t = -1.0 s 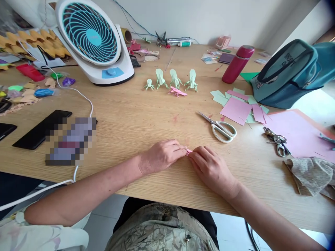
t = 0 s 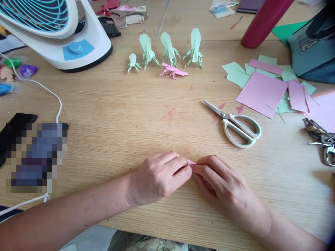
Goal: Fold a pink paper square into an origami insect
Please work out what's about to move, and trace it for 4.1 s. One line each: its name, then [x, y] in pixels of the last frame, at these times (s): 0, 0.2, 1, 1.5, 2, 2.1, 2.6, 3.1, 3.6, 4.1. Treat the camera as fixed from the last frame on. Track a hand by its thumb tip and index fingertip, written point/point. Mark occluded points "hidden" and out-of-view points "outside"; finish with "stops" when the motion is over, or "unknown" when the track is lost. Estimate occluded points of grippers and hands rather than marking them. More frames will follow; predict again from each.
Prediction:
small folded pink paper piece: [191, 164] [192, 163] [193, 166] [194, 165] [196, 167] [197, 168] [196, 169] [197, 169] [199, 171] [201, 173]
left hand: [190, 171]/[192, 169] [189, 170]/[192, 168] [189, 168]/[195, 168] [191, 167]/[190, 169] [191, 165]/[188, 172] [191, 165]/[190, 171] [193, 171]/[192, 174] [194, 172]/[197, 175] [195, 171]/[194, 175] [193, 167]/[191, 173]
right hand: [197, 173]/[194, 178] [198, 173]/[194, 178] [204, 178]/[202, 183] [202, 174]/[199, 177] [209, 178]/[207, 183] [211, 180]/[208, 181] [208, 183]/[201, 181] [205, 179]/[202, 180] [206, 178]/[203, 181] [212, 184]/[207, 186]

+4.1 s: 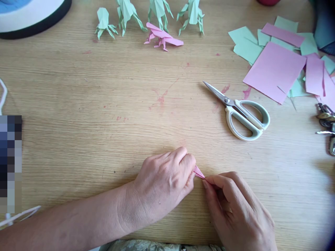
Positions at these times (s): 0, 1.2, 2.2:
right hand: [211, 185]/[206, 187] [214, 198]/[200, 178] [221, 206]/[200, 183]

